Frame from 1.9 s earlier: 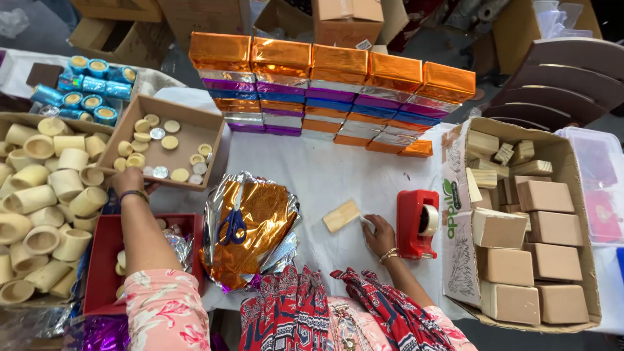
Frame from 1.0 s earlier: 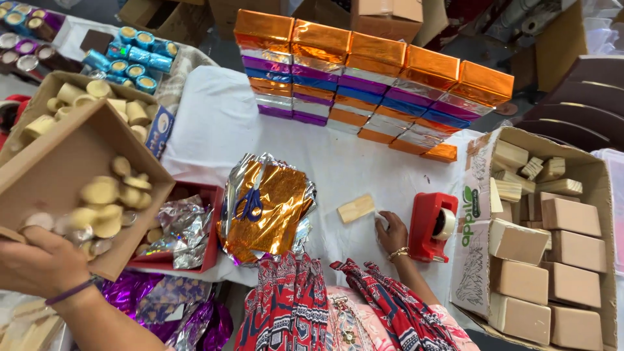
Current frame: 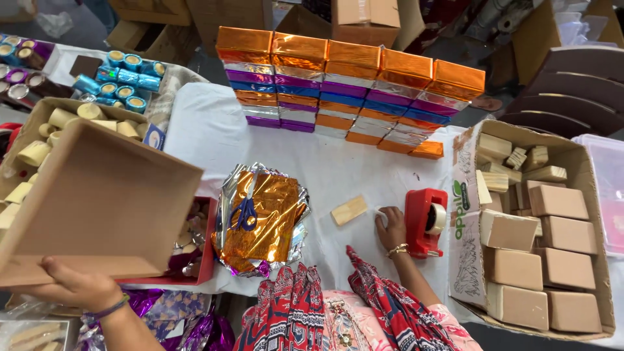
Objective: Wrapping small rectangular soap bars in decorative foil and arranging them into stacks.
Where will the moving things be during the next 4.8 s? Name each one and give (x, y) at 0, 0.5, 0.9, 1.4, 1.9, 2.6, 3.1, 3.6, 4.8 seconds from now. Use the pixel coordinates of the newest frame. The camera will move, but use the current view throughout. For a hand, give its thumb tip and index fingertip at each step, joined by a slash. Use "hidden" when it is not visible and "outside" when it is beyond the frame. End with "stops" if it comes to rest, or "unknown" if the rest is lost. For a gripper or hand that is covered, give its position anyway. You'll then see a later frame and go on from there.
shallow brown cardboard tray: (97, 205) outside outside outside (21, 329) stops
unwrapped pale rectangular bar: (349, 210) (349, 210) (349, 210) (349, 210) (349, 210) (344, 215) (335, 217) (346, 212) (342, 222)
small whitish piece of paper: (380, 215) (375, 217) (370, 216) (373, 217) (367, 203) (347, 219) (340, 211) (340, 222) (358, 225)
left hand: (53, 263)/(14, 268) outside outside outside unknown
right hand: (378, 216)/(380, 210) (371, 219)/(373, 211) (368, 217)/(370, 210) (372, 219)/(374, 212) (366, 205)/(369, 198) (344, 225)/(340, 217) (344, 213)/(343, 205) (342, 223)/(338, 215) (350, 232)/(349, 224)

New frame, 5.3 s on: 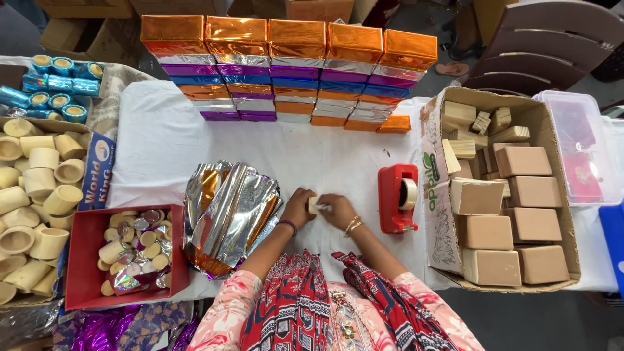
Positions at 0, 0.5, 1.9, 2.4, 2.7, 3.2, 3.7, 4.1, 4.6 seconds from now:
bunch of small wooden and silver discs: (135, 250) (135, 250) (135, 250) (141, 248) (132, 253) (129, 270) (125, 257) stops
red open box: (126, 256) (126, 256) (126, 256) (127, 252) (114, 257) (109, 277) (93, 255) stops
unwrapped pale rectangular bar: (314, 205) (324, 206) (327, 204) (322, 205) (321, 203) (320, 203) (322, 206) stops
small whitish piece of paper: (323, 207) (326, 215) (346, 215) (332, 215) (332, 214) (330, 216) (337, 203) (328, 212) (345, 200)
left hand: (316, 216)/(315, 197) (315, 217)/(315, 198) (299, 215)/(282, 189) (133, 286)/(120, 297) (113, 298)/(100, 298) (115, 316)/(63, 330) (299, 227)/(297, 193) (309, 217)/(311, 184) (191, 88)/(168, 15)
right hand: (324, 211)/(323, 203) (322, 219)/(319, 212) (342, 224)/(343, 216) (326, 223)/(327, 215) (326, 222)/(327, 215) (324, 223)/(325, 216) (329, 205)/(331, 197) (324, 211)/(324, 204) (338, 203)/(341, 194)

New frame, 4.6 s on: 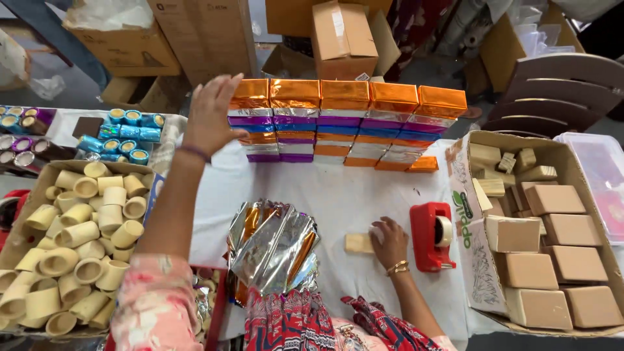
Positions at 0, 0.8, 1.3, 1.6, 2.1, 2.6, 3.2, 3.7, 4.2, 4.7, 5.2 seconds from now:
orange and silver wrapped bar pair: (246, 98) (187, 84) (216, 144) (220, 143) (220, 135) stops
orange and silver wrapped bar pair: (294, 98) (294, 98) (294, 98) (294, 98) (294, 98) (288, 88) (171, 136) (190, 139) stops
orange and silver wrapped bar pair: (344, 98) (344, 98) (344, 98) (344, 98) (344, 98) (344, 98) (344, 98) (344, 98) (344, 98) (348, 85) (305, 64)
left hand: (249, 132)/(238, 74) (190, 108)/(184, 78) (208, 143)/(213, 140) (212, 145)/(215, 141) (233, 99)/(214, 52) (289, 109)/(295, 74) (172, 153)/(171, 118) (183, 144)/(191, 133) (187, 145)/(164, 114) (336, 112)/(362, 41) (300, 88)/(308, 32)
right hand: (373, 235)/(375, 226) (369, 232)/(371, 222) (374, 243)/(377, 234) (376, 249)/(378, 239) (365, 234)/(368, 217) (359, 238)/(360, 223) (349, 236)/(353, 219) (350, 238)/(350, 223) (351, 236)/(354, 216) (345, 239)/(356, 218) (345, 240)/(355, 218)

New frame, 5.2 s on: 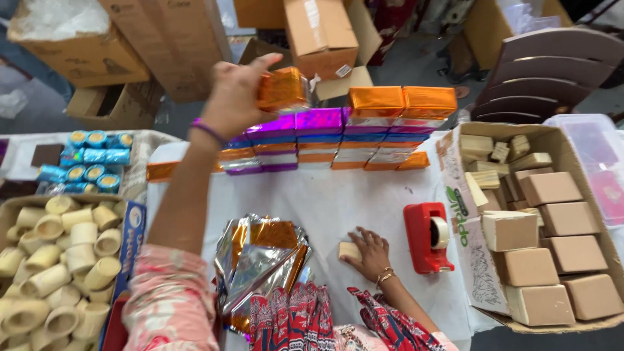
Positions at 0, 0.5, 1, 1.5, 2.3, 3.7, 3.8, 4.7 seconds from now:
orange and silver wrapped bar pair: (280, 91) (161, 173) (204, 213) (200, 216) stops
purple and blue wrapped bar pair: (213, 132) (213, 132) (213, 132) (227, 135) (186, 163) (193, 161) stops
purple and blue wrapped bar pair: (272, 130) (272, 130) (272, 130) (272, 130) (272, 130) (208, 123) (176, 141) (160, 166)
left hand: (276, 119)/(277, 62) (165, 193)/(158, 166) (215, 219)/(196, 178) (221, 154)/(239, 105) (186, 179)/(184, 157) (208, 145)/(208, 120) (177, 157)/(175, 133) (155, 184)/(157, 158)

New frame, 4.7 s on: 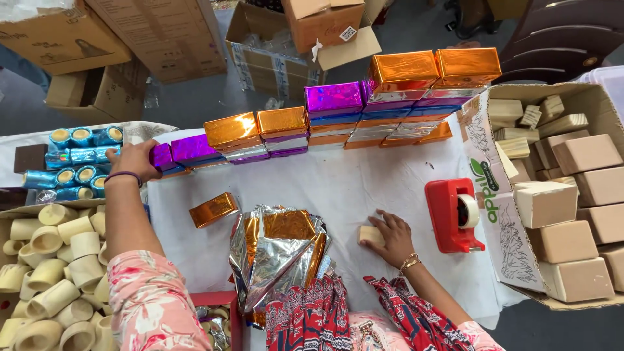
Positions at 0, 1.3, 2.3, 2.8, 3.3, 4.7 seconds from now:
orange and silver wrapped bar pair: (214, 210) (214, 210) (214, 210) (214, 210) (218, 203) (189, 139)
purple and blue wrapped bar pair: (334, 103) (325, 99) (333, 206) stops
left hand: (160, 178)/(159, 149) (315, 119)/(318, 90) (233, 191)/(213, 174) (113, 177)/(131, 156) (228, 214)/(210, 184) (193, 163)/(193, 122)
right hand: (363, 242)/(372, 217) (364, 243)/(372, 220) (335, 220)/(340, 198) (338, 221)/(344, 198) stops

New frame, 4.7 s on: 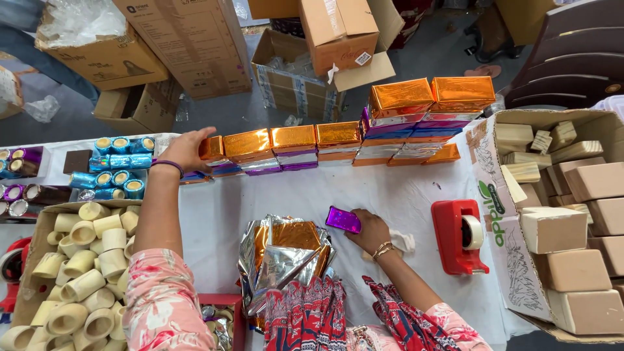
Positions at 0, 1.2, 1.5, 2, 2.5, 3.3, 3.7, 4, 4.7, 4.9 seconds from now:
orange and silver wrapped bar pair: (401, 100) (241, 115) (150, 161) (168, 156) (159, 158) stops
left hand: (210, 171)/(213, 134) (248, 138)/(248, 105) (154, 172)/(150, 150) (172, 177)/(170, 147) (247, 174)/(222, 139) (342, 228)/(348, 217) (288, 207)/(272, 193) (165, 221)/(175, 217) (133, 182)/(147, 157) (122, 185)/(138, 164)
right hand: (346, 234)/(352, 215) (348, 232)/(353, 215) (349, 230)/(354, 213) (348, 232)/(354, 214) (353, 244)/(358, 200) (361, 243)/(361, 206) (359, 248)/(371, 204) (368, 234)/(375, 206) (362, 243)/(372, 209) (363, 244)/(373, 210)

